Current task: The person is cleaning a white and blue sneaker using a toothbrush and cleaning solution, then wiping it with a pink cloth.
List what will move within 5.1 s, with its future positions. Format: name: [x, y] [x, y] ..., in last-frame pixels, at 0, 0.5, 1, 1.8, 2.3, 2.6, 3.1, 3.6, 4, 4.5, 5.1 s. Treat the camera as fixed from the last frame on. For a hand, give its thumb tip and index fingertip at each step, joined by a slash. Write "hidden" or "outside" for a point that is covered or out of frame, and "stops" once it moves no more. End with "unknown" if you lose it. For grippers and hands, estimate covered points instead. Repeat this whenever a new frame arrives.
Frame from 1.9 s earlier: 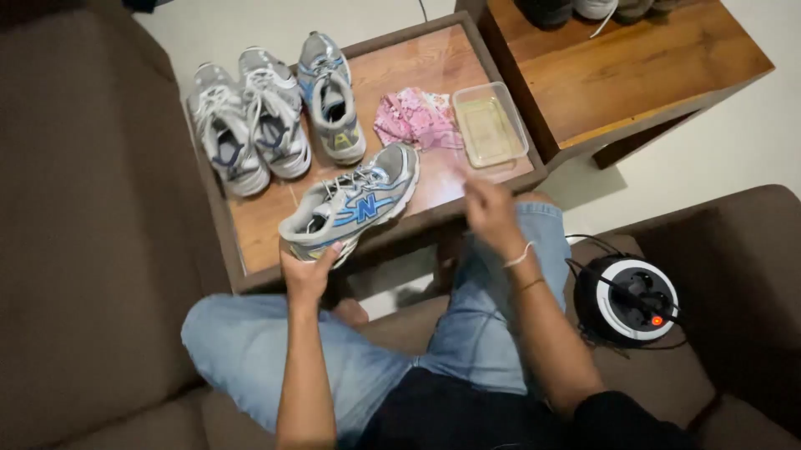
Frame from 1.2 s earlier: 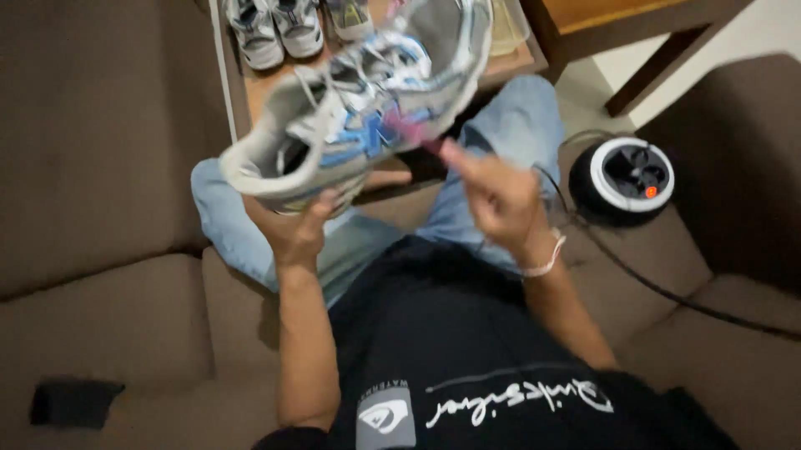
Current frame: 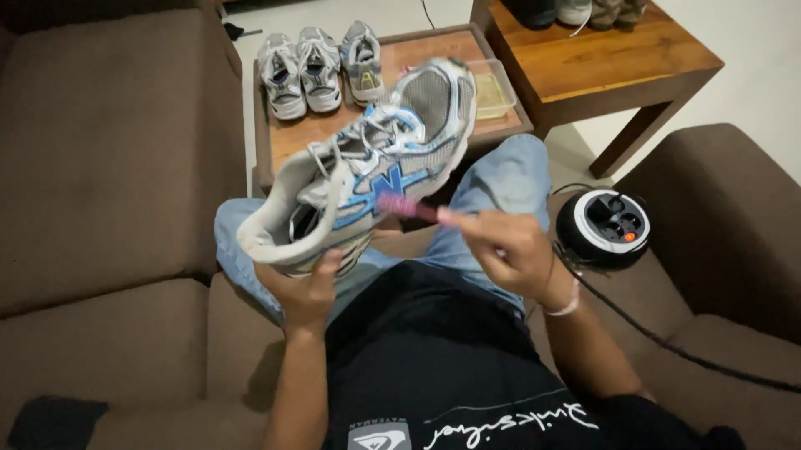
white and blue sneaker: [363, 170] [376, 177] [385, 173] [389, 180] [398, 189] [380, 187] [367, 177] [374, 174] [368, 171] [394, 150] [371, 170]
pink toothbrush: [425, 212] [438, 194] [470, 157] [484, 168] [522, 161] [535, 155] [457, 201] [426, 208] [448, 190] [552, 128] [480, 168]
left hand: [344, 251]/[260, 227] [357, 247]/[276, 218] [355, 243]/[291, 207] [341, 242]/[289, 201] [352, 248]/[290, 207] [340, 246]/[264, 216] [334, 235]/[257, 208] [348, 241]/[272, 209] [333, 235]/[271, 200] [333, 215]/[283, 171] [330, 232]/[276, 196]
right hand: [468, 227]/[438, 212] [476, 222]/[453, 204] [501, 203]/[479, 178] [513, 206]/[495, 180] [550, 194]/[533, 172] [566, 194]/[548, 162] [500, 222]/[477, 205] [462, 241]/[442, 216] [482, 221]/[461, 199] [566, 178]/[564, 139] [512, 203]/[493, 179]

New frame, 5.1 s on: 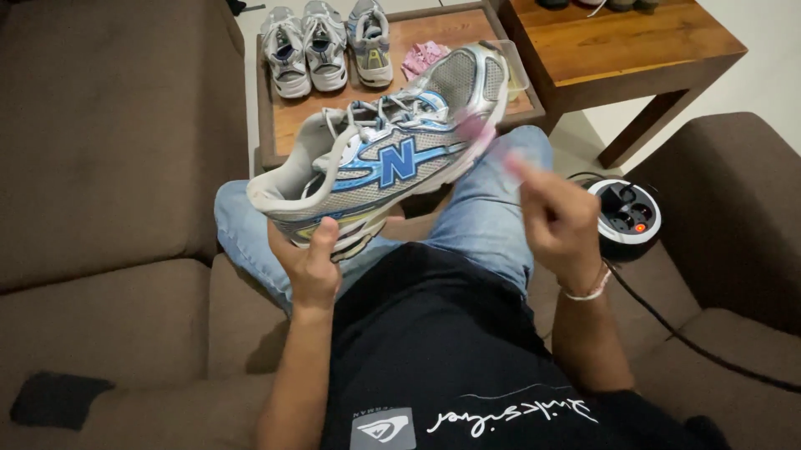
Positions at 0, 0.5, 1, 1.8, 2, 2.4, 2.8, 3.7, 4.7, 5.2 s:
pink toothbrush: [496, 150] [468, 174] [467, 155] [486, 158] [487, 167] [477, 162] [453, 166] [425, 202] [491, 136] [512, 147]
left hand: [337, 211]/[282, 171] [333, 214]/[280, 172] [343, 212]/[283, 171] [337, 213]/[277, 171] [326, 209]/[271, 169] [321, 209]/[275, 168] [334, 205]/[291, 164] [344, 206]/[301, 167] [344, 212]/[299, 170] [336, 211]/[292, 169]
right hand: [527, 187]/[509, 162] [497, 207]/[482, 185] [497, 195]/[476, 164] [520, 188]/[500, 168] [516, 198]/[497, 174] [509, 193]/[491, 170] [484, 205]/[465, 178] [470, 223]/[442, 203] [514, 168]/[494, 139] [531, 182]/[517, 152]

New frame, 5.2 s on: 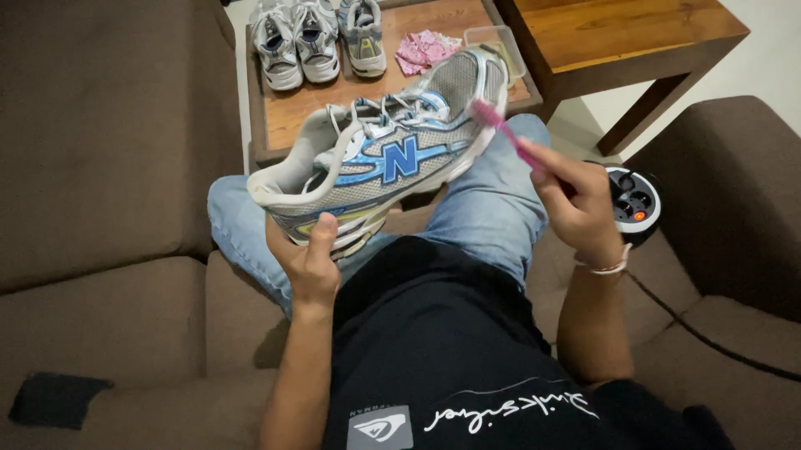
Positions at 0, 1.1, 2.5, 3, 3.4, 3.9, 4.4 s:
white and blue sneaker: [383, 148] [391, 145] [384, 151] [376, 146] [374, 144] [369, 142] [366, 139]
pink toothbrush: [511, 136] [429, 193] [519, 146] [475, 152] [461, 158] [461, 156] [432, 167]
right hand: [530, 172]/[516, 142] [462, 222]/[438, 200] [545, 178]/[531, 151] [504, 183]/[486, 157] [497, 186]/[475, 164] [492, 186]/[471, 165] [463, 198]/[443, 175]

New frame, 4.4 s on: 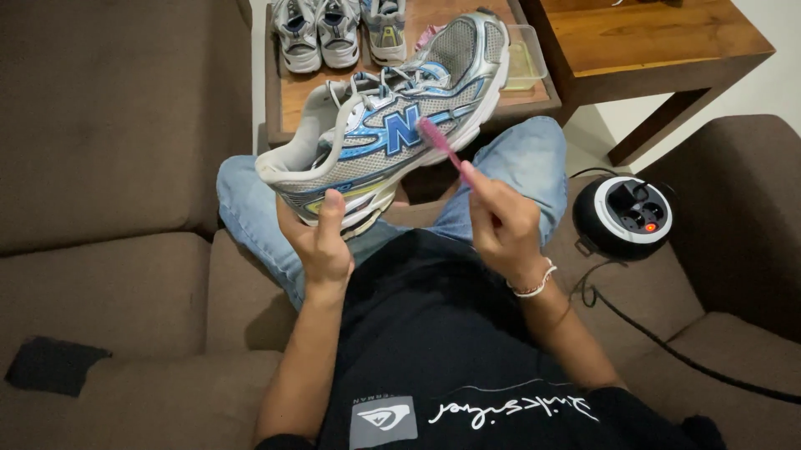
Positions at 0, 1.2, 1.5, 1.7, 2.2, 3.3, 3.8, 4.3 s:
white and blue sneaker: [388, 122] [397, 130] [402, 135] [403, 133] [397, 131] [386, 124] stops
pink toothbrush: [452, 156] [453, 153] [453, 156] [425, 188] [439, 177] [476, 145] [434, 179] [449, 161]
left hand: [339, 178]/[292, 142] [351, 190]/[299, 148] [364, 198]/[304, 154] [362, 196]/[306, 153] [359, 193]/[300, 149] [341, 185]/[287, 147] [326, 177]/[290, 143] [330, 179]/[291, 146]
right hand: [480, 191]/[462, 164] [483, 195]/[463, 165] [480, 200]/[464, 169] [462, 217]/[441, 194] [474, 208]/[454, 183] [499, 179]/[483, 151] [462, 209]/[439, 186] [470, 196]/[456, 167]

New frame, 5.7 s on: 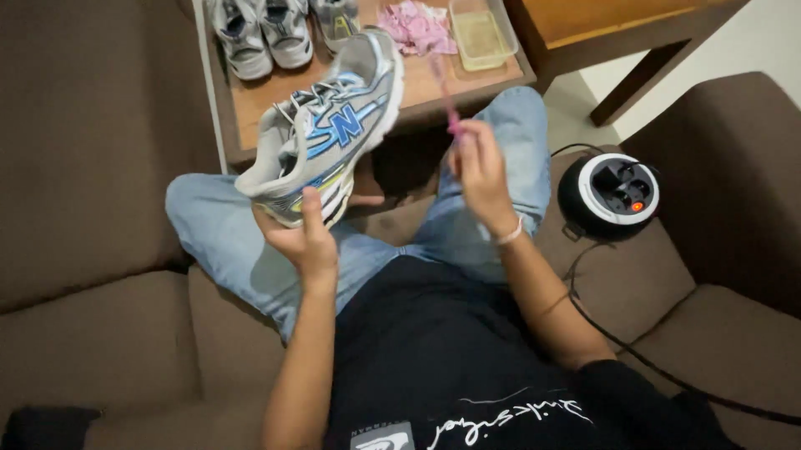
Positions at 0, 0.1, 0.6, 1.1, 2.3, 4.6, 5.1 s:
white and blue sneaker: [328, 127] [325, 124] [343, 109] [344, 104] [353, 103] [346, 97] [346, 97]
pink toothbrush: [447, 100] [450, 88] [415, 74] outside [429, 3] [485, 76] [496, 34]
left hand: [311, 183]/[261, 173] [325, 174]/[271, 168] [338, 148]/[297, 142] [342, 143]/[299, 135] [352, 145]/[307, 133] unknown
right hand: [469, 136]/[452, 128] [465, 111]/[454, 120] [428, 93]/[426, 94] [428, 43]/[424, 47] [451, 78]/[440, 80] [490, 74]/[492, 72] [505, 75]/[504, 44]

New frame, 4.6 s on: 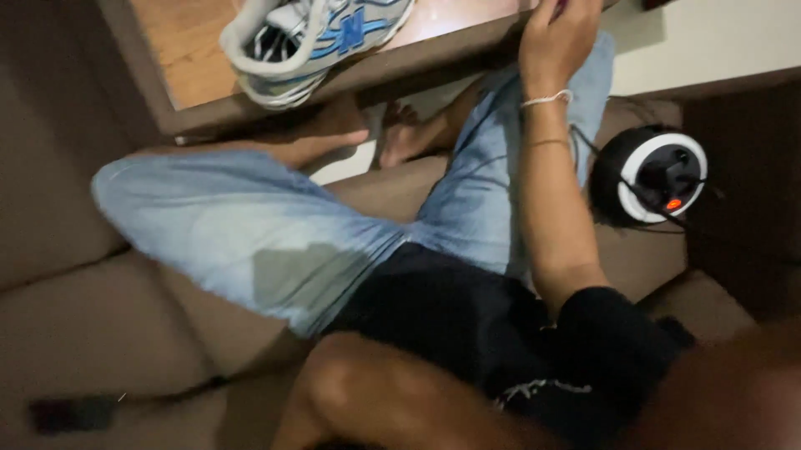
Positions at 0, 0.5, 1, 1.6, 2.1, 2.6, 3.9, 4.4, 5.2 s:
white and blue sneaker: [319, 35] [319, 35] [319, 35] outside [338, 4] outside [353, 14] [351, 1] [353, 0]
pink toothbrush: [559, 6] outside outside outside outside outside outside outside outside
right hand: outside outside [474, 27]/outside [478, 16]/outside outside [470, 30]/[449, 16] [480, 34]/[459, 6] [474, 32]/[456, 11] outside

